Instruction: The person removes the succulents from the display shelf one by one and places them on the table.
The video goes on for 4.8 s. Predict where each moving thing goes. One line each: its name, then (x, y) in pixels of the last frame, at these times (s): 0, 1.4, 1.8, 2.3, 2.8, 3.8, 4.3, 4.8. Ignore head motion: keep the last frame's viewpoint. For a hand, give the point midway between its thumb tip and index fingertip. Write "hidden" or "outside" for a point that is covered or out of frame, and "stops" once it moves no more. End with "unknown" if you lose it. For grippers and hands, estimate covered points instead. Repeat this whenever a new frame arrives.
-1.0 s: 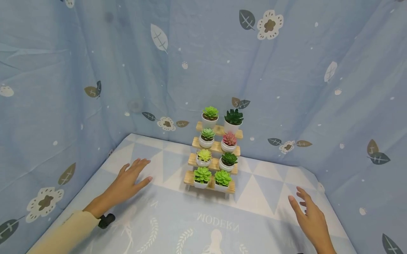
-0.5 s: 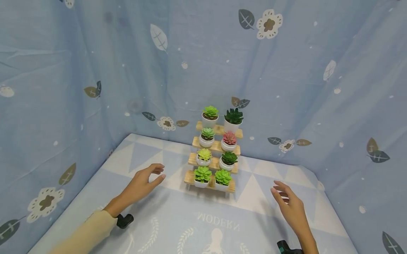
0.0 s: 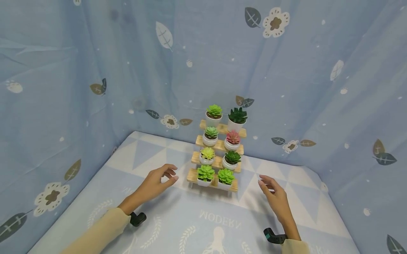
green succulent in square white pot: (205, 175) (205, 175) (205, 175) (205, 175) (205, 175) (194, 173) (184, 166) (172, 162)
left hand: (176, 174) (194, 176) (198, 176) (200, 175) (201, 175) (188, 172) (179, 166) (166, 162)
right hand: (258, 179) (235, 164) stops

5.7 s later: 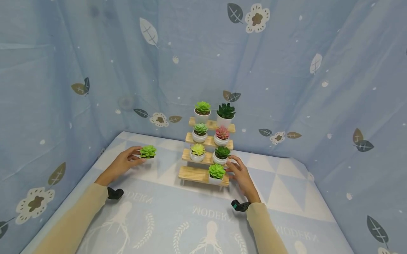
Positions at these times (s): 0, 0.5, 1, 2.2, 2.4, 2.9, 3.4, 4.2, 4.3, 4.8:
green succulent in square white pot: (148, 154) (144, 152) (142, 150) stops
left hand: (141, 153) (138, 151) (136, 149) (134, 148) (132, 145) (134, 142) (136, 145) (165, 156) (169, 158) (182, 168)

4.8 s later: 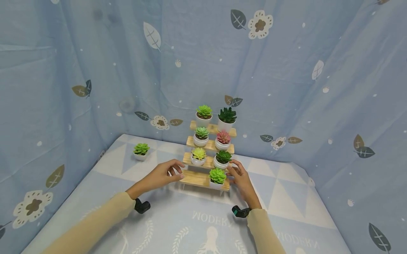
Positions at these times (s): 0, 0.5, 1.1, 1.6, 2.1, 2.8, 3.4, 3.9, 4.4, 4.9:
green succulent in square white pot: (218, 179) (218, 179) (218, 179) (218, 179) (218, 178) (218, 179) (219, 180) (218, 183) (213, 181) (207, 181)
left hand: (183, 172) (190, 177) (199, 178) (208, 179) (211, 176) (212, 176) (213, 179) (212, 182) (207, 180) (201, 181)

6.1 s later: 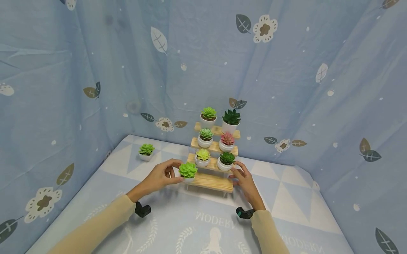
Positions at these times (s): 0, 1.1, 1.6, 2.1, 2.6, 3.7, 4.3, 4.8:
green succulent in square white pot: (188, 172) (173, 161) (168, 158) (165, 155) stops
left hand: (181, 171) (166, 161) (162, 157) (160, 154) (162, 154) (164, 152) stops

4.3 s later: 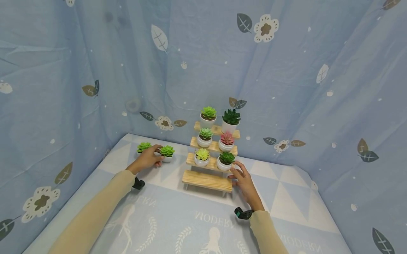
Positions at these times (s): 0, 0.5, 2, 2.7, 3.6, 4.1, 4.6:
left hand: (162, 152) (162, 149) (198, 157) stops

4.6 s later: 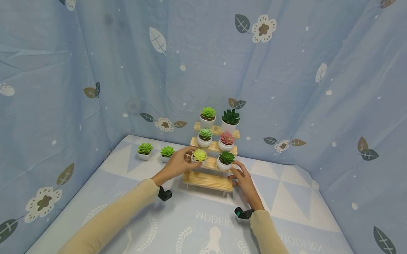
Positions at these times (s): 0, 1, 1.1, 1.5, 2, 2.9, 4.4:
yellow-green succulent in round white pot: (199, 157) (185, 157) (182, 157) (176, 156) (165, 159) (150, 160) (136, 163)
left hand: (199, 157) (184, 156) (182, 156) (175, 156) (164, 158) (148, 160) (134, 161)

